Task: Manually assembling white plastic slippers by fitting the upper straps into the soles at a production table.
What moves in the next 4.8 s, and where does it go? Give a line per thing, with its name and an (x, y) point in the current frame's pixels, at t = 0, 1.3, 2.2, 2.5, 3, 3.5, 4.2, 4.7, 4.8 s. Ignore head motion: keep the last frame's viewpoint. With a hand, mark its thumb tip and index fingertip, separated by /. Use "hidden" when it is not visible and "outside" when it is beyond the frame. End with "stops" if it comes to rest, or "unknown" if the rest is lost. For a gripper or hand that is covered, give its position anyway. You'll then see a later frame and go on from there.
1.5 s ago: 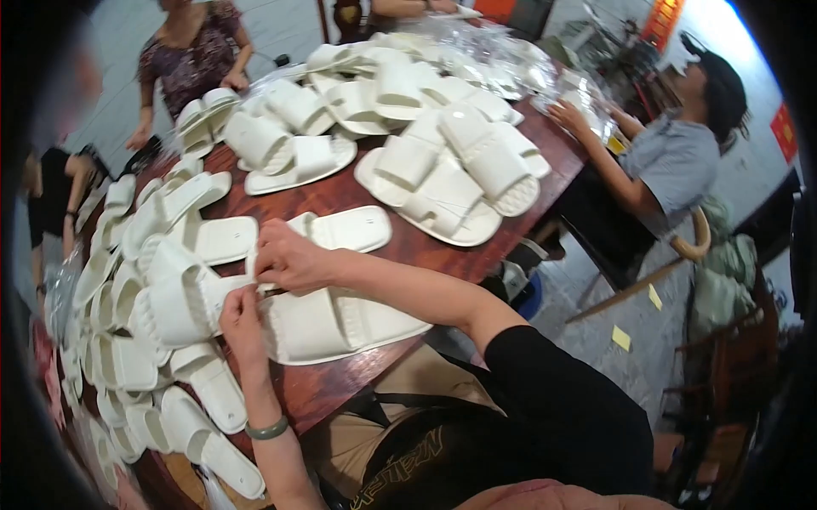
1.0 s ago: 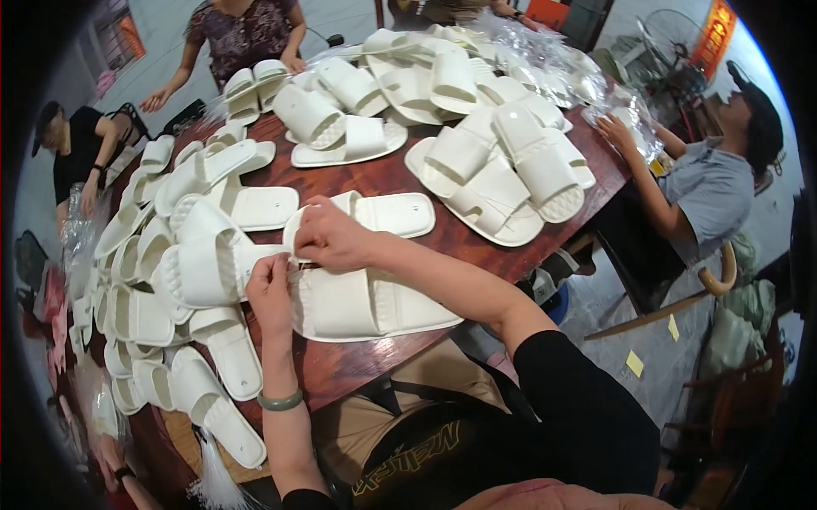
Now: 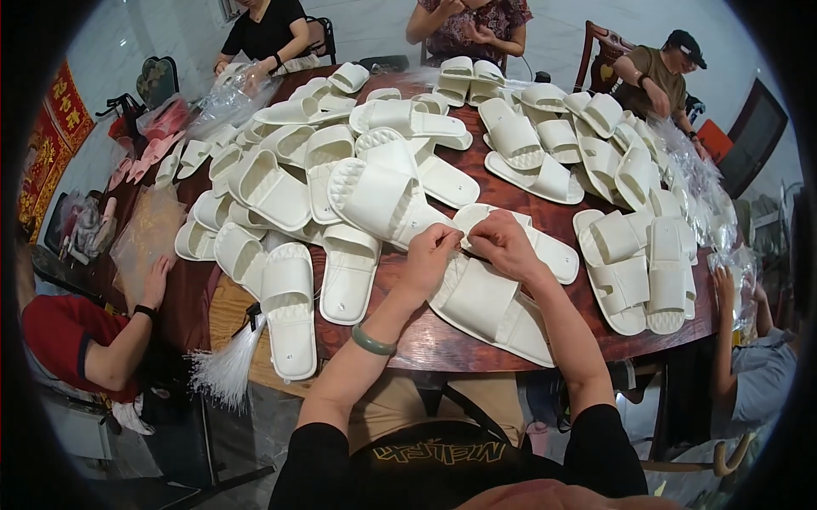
left hand: (458, 236)/(460, 237) (458, 236)/(459, 236) (457, 235)/(458, 236) (457, 237)/(458, 237) (457, 235)/(457, 236) (457, 235)/(458, 237) (455, 230)/(455, 232) (325, 203)/(340, 203) (291, 256)/(306, 249)
right hand: (475, 241)/(476, 240) (473, 243)/(472, 241) (472, 247)/(470, 242) (471, 244)/(471, 242) (472, 245)/(472, 243) (471, 247)/(471, 242) (474, 241)/(470, 240) (559, 252)/(562, 238) (548, 278)/(546, 254)

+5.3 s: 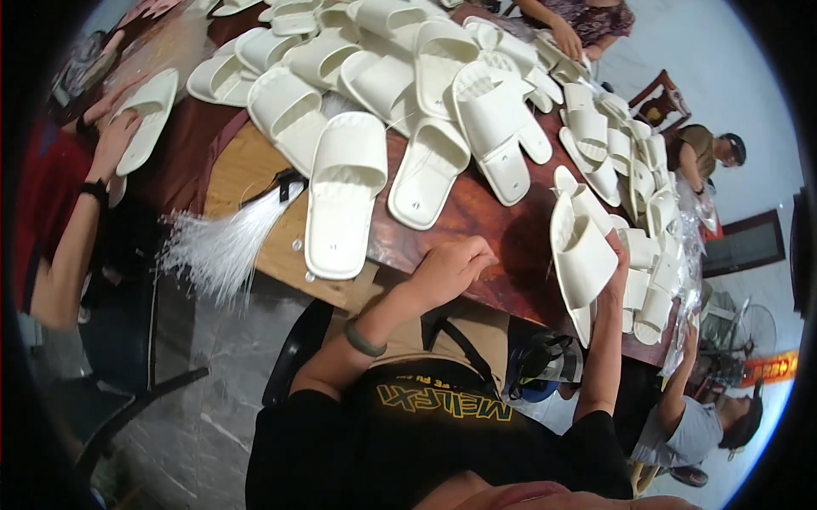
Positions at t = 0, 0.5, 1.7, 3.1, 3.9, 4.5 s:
white plastic slipper: (578, 265) (350, 78) (397, 80) stops
white plastic slipper: (587, 208) (415, 27) (439, 28) stops
white plastic slipper: hidden hidden (659, 239) (549, 266) (632, 279) (632, 279)
white plastic slipper: hidden hidden (677, 263) (564, 208) (602, 226) (602, 226)
thin plastic loop tie: hidden hidden hidden hidden (583, 286) (570, 269)
left hand: (487, 258)/(486, 259) (489, 274)/(485, 270) (547, 238)/(534, 234) (512, 206)/(505, 206) (586, 294)/(592, 288) (542, 260)/(545, 251)
right hand: (594, 237)/(594, 217) (351, 42)/(351, 32) (665, 251)/(677, 257) (564, 241)/(569, 217) (577, 297)/(567, 279) (593, 294)/(589, 290)

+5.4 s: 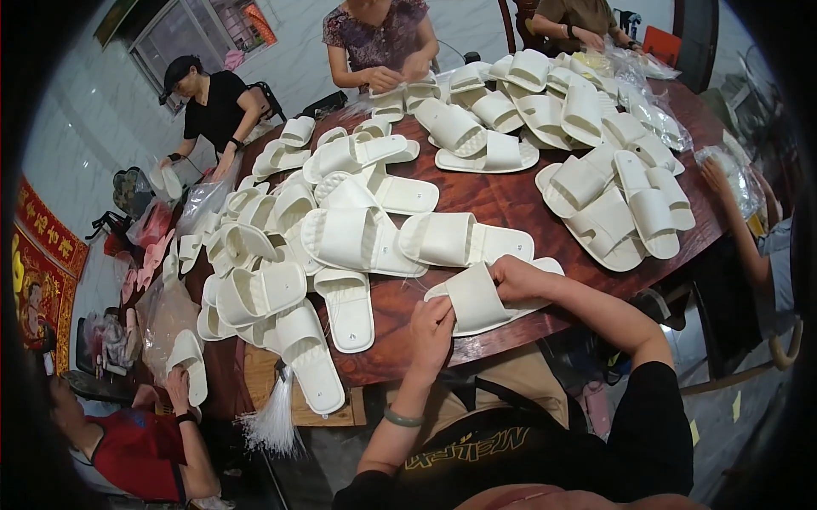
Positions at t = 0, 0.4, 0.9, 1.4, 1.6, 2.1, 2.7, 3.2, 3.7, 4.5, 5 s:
white plastic slipper: (465, 241) (465, 241) (465, 241) (465, 241) (465, 241) (465, 241) (465, 241) (488, 244) (484, 241) (466, 238) (474, 243)
thin plastic loop tie: (466, 286) (470, 275) (471, 289) (470, 257) (485, 252) (490, 247) (488, 223) (466, 239) (462, 249) (421, 243) (418, 239)
left hand: (453, 310)/(456, 298) (446, 292)/(445, 292) (414, 302)/(420, 300) (422, 234)/(422, 236) (439, 243)/(440, 244) (438, 253)/(444, 257) (441, 228)/(446, 232) (446, 250)/(448, 256) (449, 248)/(451, 252) (407, 240)/(411, 238) (408, 232)/(411, 233)
right hand: (487, 296)/(481, 290) (489, 281)/(485, 281) (514, 279)/(511, 281) (533, 256)/(516, 240) (537, 226)/(529, 227) (561, 176)/(554, 178) (543, 193)/(536, 188) (477, 233)/(481, 231) (479, 239)/(474, 233) (482, 213)/(478, 202) (429, 240)/(424, 242)

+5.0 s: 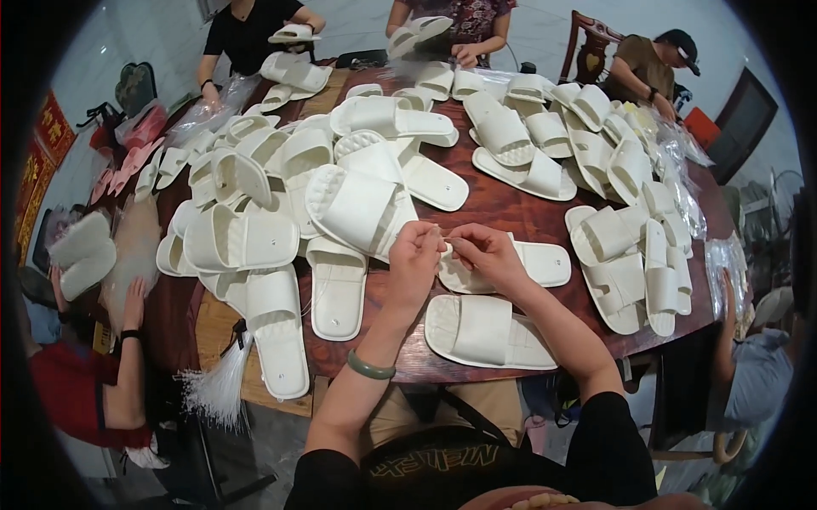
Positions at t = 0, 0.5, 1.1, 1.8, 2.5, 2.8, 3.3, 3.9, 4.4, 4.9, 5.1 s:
white plastic slipper: (493, 331) (493, 331) (493, 331) (493, 331) (493, 331) (495, 329) (497, 308) (236, 226) (224, 242) stops
white plastic slipper: (508, 265) (508, 265) (508, 265) (508, 265) (508, 265) (500, 274) (506, 247) (267, 162) (245, 172) stops
thin plastic loop tie: (444, 238) (464, 234) (467, 235) (466, 236) hidden hidden hidden hidden hidden hidden hidden
left hand: (437, 227)/(438, 228) (460, 241)/(465, 237) (458, 239)/(461, 235) (461, 241)/(462, 238) (441, 218)/(443, 213) (400, 236)/(409, 235) (304, 423)/(305, 426) (392, 350)/(395, 340) (386, 338)/(391, 337) stops
right hand: (456, 243)/(448, 242) (466, 233)/(472, 236) (474, 233)/(478, 235) (472, 235)/(474, 237) (559, 292)/(561, 261) (515, 300)/(519, 271) (530, 279)/(533, 254) (241, 207)/(244, 197) (477, 203)/(473, 171) (676, 202)/(686, 213) (664, 205)/(670, 216)

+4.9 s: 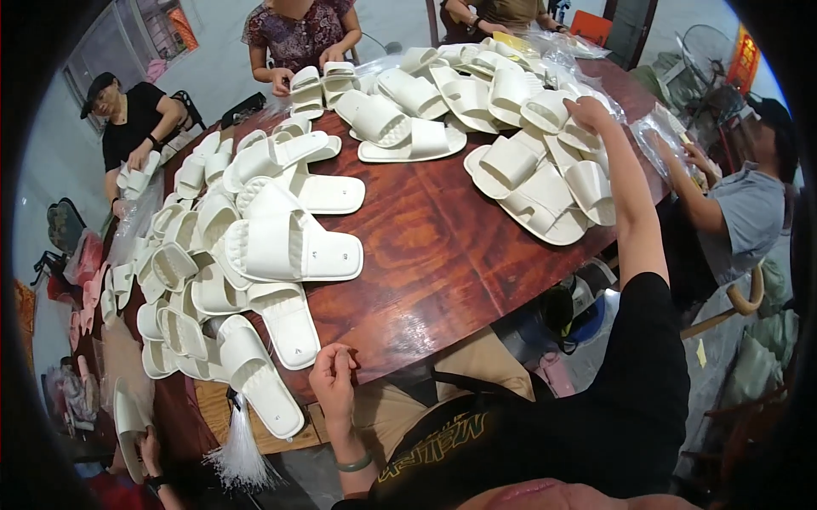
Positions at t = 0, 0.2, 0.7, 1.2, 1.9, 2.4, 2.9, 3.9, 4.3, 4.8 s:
white plastic slipper: (557, 119) (553, 127) (457, 244) (428, 286) (428, 286) (428, 286) (445, 291) (448, 288) (440, 296) (433, 301)
white plastic slipper: (590, 105) (571, 111) (398, 212) (397, 247) stops
thin plastic loop tie: hidden hidden hidden (386, 375) (459, 373) (441, 279) (409, 285) (406, 288) (383, 296) (374, 283)
left hand: (342, 350)/(348, 350) (344, 350)/(350, 350) (344, 344)/(349, 342) (389, 383)/(391, 373) (452, 373)/(453, 367) (378, 323)/(372, 317) (403, 308)/(398, 307) (423, 318)/(412, 310) (372, 324)/(373, 313) (335, 275)/(342, 271)
right hand: (568, 101)/(585, 106) (556, 108)/(568, 115) (431, 203)/(442, 203) (413, 397)/(385, 386) (467, 376)/(461, 377) (514, 256)/(512, 251) (433, 287)/(421, 277) (447, 298)/(436, 291) (438, 275)/(430, 275) (449, 245)/(422, 244)

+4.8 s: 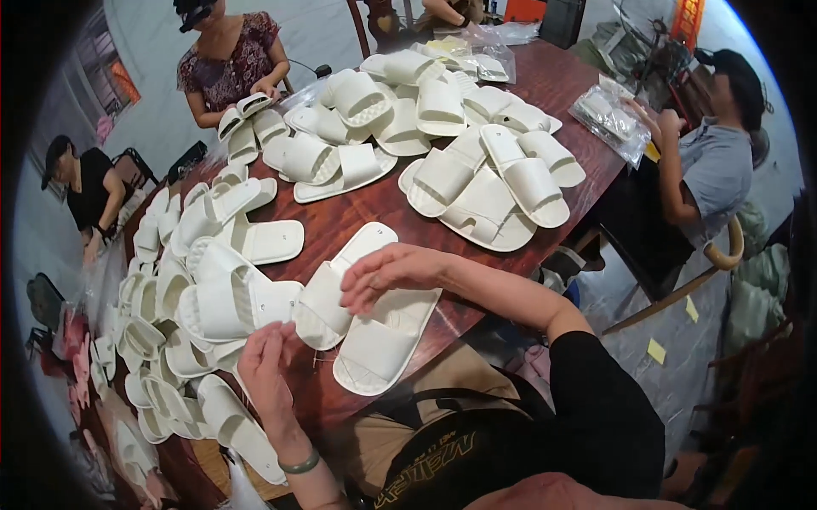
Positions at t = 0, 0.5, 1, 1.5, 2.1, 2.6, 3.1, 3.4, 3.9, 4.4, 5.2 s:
white plastic slipper: (338, 283) (338, 283) (339, 286) (340, 283) (337, 288) (325, 279) (320, 284) stops
thin plastic loop tie: (311, 331) (308, 280) (320, 286) (316, 283) (314, 289) (280, 289) (281, 299) (264, 278) (288, 291) (289, 282) (284, 277)
left hand: (271, 332)/(279, 326) (278, 308)/(290, 310) (300, 319)/(314, 321) (303, 289)/(309, 294) (303, 296)/(309, 304) (275, 295)/(282, 301) (267, 301)/(276, 301) (264, 297)/(264, 280) (285, 299)/(292, 300) (284, 294)/(293, 294) (276, 295)/(279, 291)
right hand: (370, 282)/(344, 286) (342, 240)/(335, 242) (363, 236)/(365, 239) (348, 281)/(347, 278) (348, 287)/(343, 286) (347, 255)/(336, 250) (289, 297)/(288, 301) (273, 266)/(273, 270) (292, 287)/(298, 286) (293, 273)/(302, 273) (297, 270)/(301, 272)

